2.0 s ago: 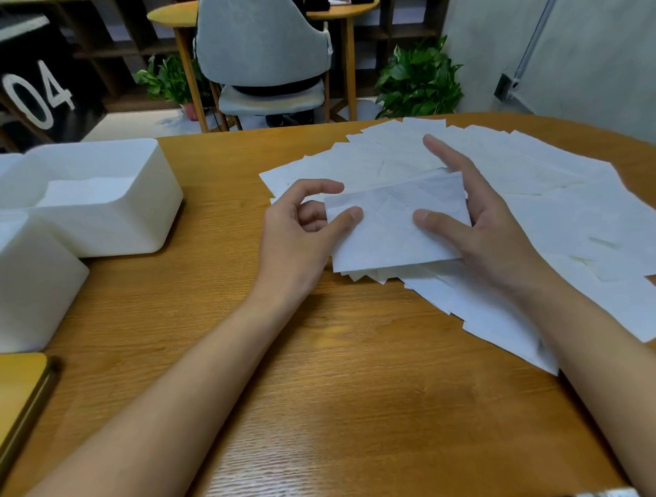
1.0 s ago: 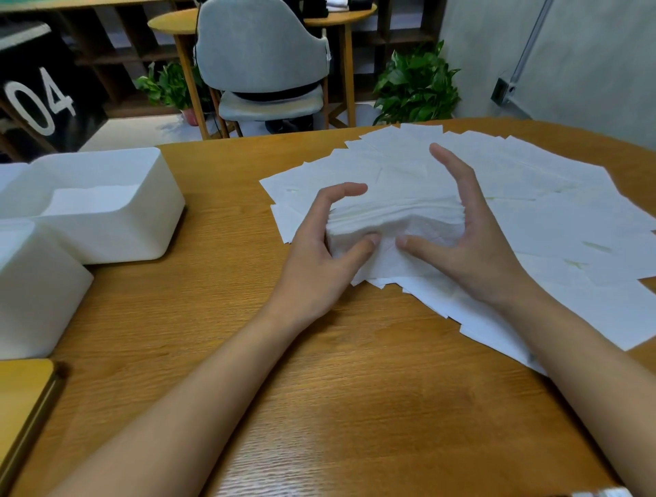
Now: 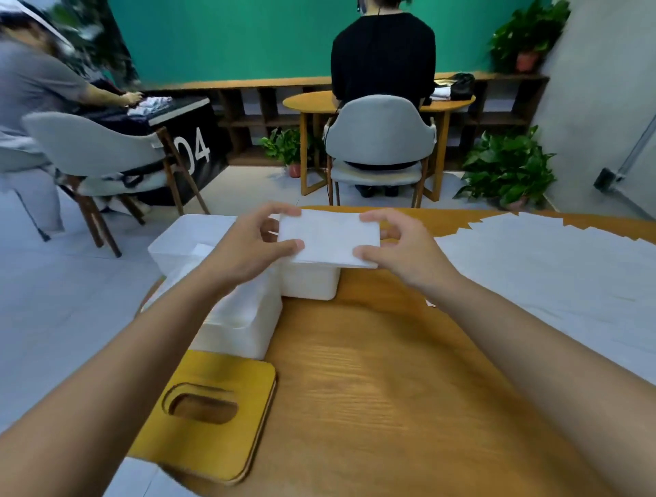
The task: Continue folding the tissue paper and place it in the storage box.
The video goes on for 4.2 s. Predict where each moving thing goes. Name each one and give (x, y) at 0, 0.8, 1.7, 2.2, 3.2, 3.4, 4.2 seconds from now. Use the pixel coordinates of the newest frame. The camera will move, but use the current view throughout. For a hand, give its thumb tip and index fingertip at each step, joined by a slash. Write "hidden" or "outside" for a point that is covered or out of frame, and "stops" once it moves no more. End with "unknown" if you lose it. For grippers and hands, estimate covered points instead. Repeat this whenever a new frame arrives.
stack of folded white tissues: (329, 238) (300, 246) stops
stack of folded white tissues: hidden hidden hidden (481, 326) (505, 302) (538, 293) (560, 280)
left hand: (304, 243)/(303, 214) (274, 235)/(274, 221) (491, 321)/(493, 291) (481, 329)/(473, 325) (485, 295)/(476, 272) (500, 288)/(475, 255) (502, 316)/(505, 310)
right hand: (353, 248)/(359, 217) (324, 238)/(333, 215) (515, 335)/(507, 310) (487, 335)/(481, 310) (528, 307)/(520, 287) (556, 295)/(544, 277) (583, 294)/(565, 269)

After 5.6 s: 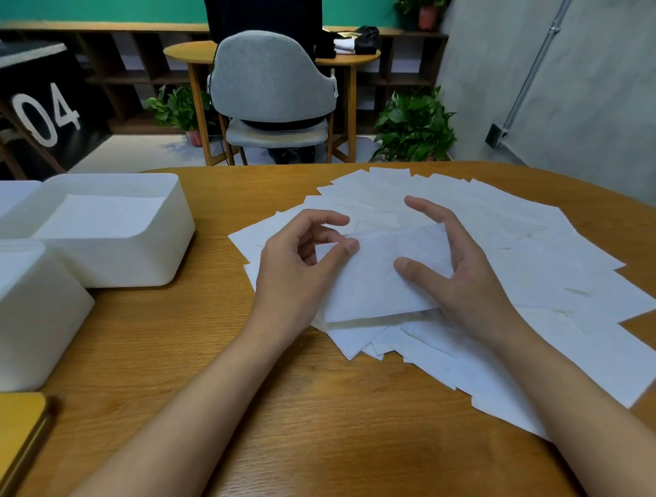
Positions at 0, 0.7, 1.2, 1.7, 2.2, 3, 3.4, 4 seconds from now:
stack of folded white tissues: (385, 272) (379, 261) (425, 229) (404, 228) (387, 262) (385, 259) (415, 234) (412, 234)
white tissue sheet: hidden hidden (400, 290) (395, 257) (376, 271) hidden hidden hidden
left hand: (356, 240)/(347, 222) (356, 249)/(341, 221) (388, 303)/(390, 272) (367, 255)/(371, 251) (365, 259)/(360, 219) (356, 251)/(344, 218) (383, 313)/(372, 279) (362, 284)/(366, 280)
right hand: (398, 257)/(407, 201) (399, 261)/(399, 204) (437, 238)/(423, 217) (424, 237)/(399, 235) (407, 255)/(397, 241) (398, 265)/(385, 243) (429, 244)/(414, 222) (426, 247)/(407, 226)

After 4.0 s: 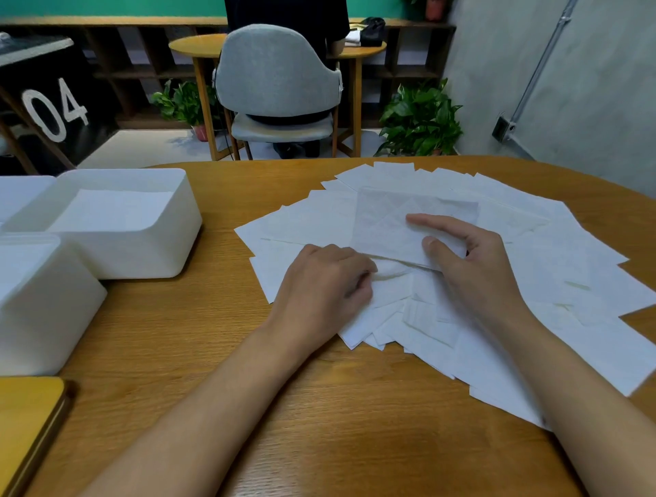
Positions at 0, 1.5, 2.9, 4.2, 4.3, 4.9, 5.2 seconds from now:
stack of folded white tissues: (414, 229) (406, 236) (396, 236) (386, 251) (397, 245) (406, 238) (384, 245)
white tissue sheet: hidden (364, 308) (364, 284) hidden hidden hidden hidden
white tissue sheet: hidden hidden hidden hidden (358, 314) (361, 304) (359, 278)
left hand: (365, 277)/(368, 273) (371, 259)/(339, 209) (351, 251)/(350, 255) (354, 240)/(334, 206) (363, 252)/(334, 214) (370, 295)/(369, 291) (374, 263)/(376, 260)
right hand: (428, 242)/(409, 220) (423, 247)/(407, 227) (406, 249)/(395, 239) (402, 259)/(389, 242) (413, 253)/(396, 238) (409, 251)/(399, 230) (383, 288)/(380, 260)

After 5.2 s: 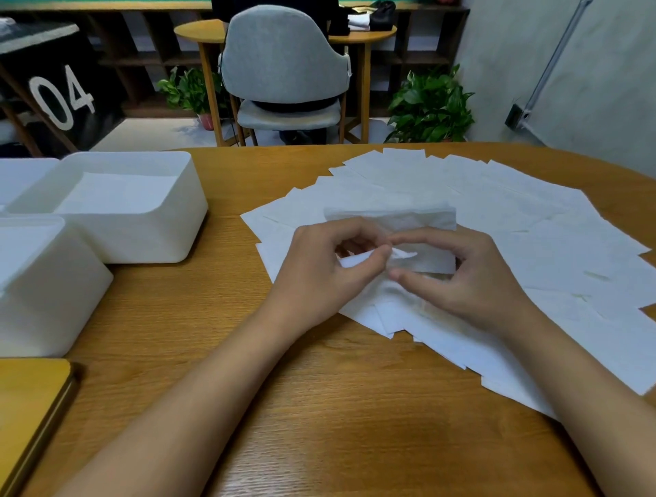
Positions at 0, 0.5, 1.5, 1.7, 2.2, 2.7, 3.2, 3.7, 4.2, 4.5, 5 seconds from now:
stack of folded white tissues: (395, 231) (395, 235) (426, 219) (425, 222) (419, 222) (391, 249) (394, 239) (428, 217) (428, 216) (425, 216) (399, 232)
white tissue sheet: (369, 263) (374, 242) hidden hidden hidden hidden hidden hidden hidden hidden hidden
white tissue sheet: hidden hidden hidden (379, 287) (382, 262) (378, 255) hidden hidden hidden hidden hidden
white tissue sheet: hidden hidden hidden hidden hidden hidden hidden (391, 283) (396, 268) (388, 255) (392, 236)
left hand: (384, 249)/(387, 246) (362, 233)/(352, 201) (388, 284)/(374, 240) (390, 295)/(386, 274) (369, 237)/(371, 234) (365, 229)/(362, 207) (367, 221)/(352, 196) (396, 297)/(386, 266) (377, 259)/(387, 253) (343, 230)/(351, 232) (334, 212)/(342, 209)
right hand: (393, 275)/(390, 245) (423, 233)/(418, 224) (441, 227)/(427, 208) (438, 231)/(422, 212) (424, 221)/(411, 216) (411, 241)/(405, 210) (416, 237)/(415, 207) (441, 230)/(427, 211) (441, 229)/(423, 208) (430, 222)/(419, 212) (419, 237)/(411, 221)

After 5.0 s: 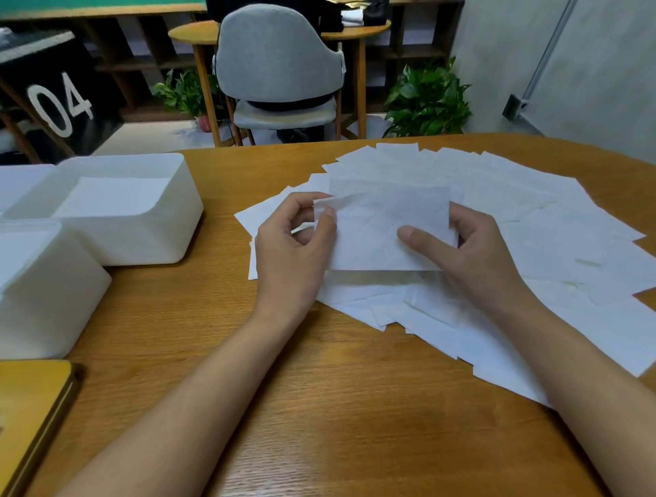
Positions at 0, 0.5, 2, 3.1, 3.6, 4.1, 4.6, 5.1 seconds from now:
stack of folded white tissues: (390, 225) (397, 226) (406, 219) (378, 225) (376, 242) (373, 240) (385, 231) (404, 219)
white tissue sheet: hidden hidden (368, 283) (366, 249) (370, 244) hidden hidden hidden
left hand: (325, 208)/(332, 205) (349, 209)/(325, 183) (370, 273)/(367, 273) (342, 234)/(340, 247) (355, 230)/(349, 213) (356, 231)/(347, 205) (360, 220)/(335, 190) (369, 261)/(362, 223)
right hand: (409, 229)/(401, 214) (409, 226)/(430, 160) (422, 229)/(405, 213) (409, 254)/(378, 242) (391, 241)/(386, 208) (384, 241)/(400, 172) (400, 228)/(421, 158) (418, 232)/(404, 205)

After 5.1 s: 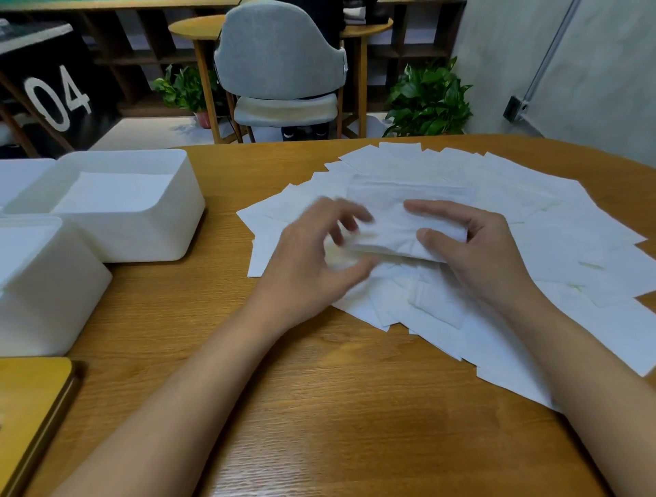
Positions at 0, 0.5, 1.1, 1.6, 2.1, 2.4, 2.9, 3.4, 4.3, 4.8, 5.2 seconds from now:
stack of folded white tissues: (408, 219) (404, 221) (409, 219) (393, 217) (384, 230) (390, 228) (381, 237) (406, 222) (381, 248) (373, 255) (381, 233)
white tissue sheet: hidden (415, 308) (416, 272) (378, 244) (381, 233) hidden hidden hidden hidden hidden hidden
white tissue sheet: hidden hidden hidden hidden hidden hidden hidden (320, 254) (364, 260) hidden hidden
left hand: (373, 261)/(366, 222) (391, 304)/(395, 299) (366, 232)/(368, 236) (320, 199)/(329, 218) (351, 221)/(337, 203) (358, 219)/(330, 198) (354, 222)/(332, 175) (326, 257)/(329, 250) (353, 231)/(350, 203) (356, 227)/(348, 207) (352, 222)/(336, 189)
right hand: (422, 233)/(409, 205) (419, 235)/(405, 208) (419, 229)/(405, 207) (426, 221)/(395, 220) (408, 228)/(402, 198) (407, 229)/(428, 158) (402, 244)/(385, 221) (423, 231)/(407, 207) (389, 248)/(383, 210) (386, 249)/(396, 175) (406, 229)/(414, 169)

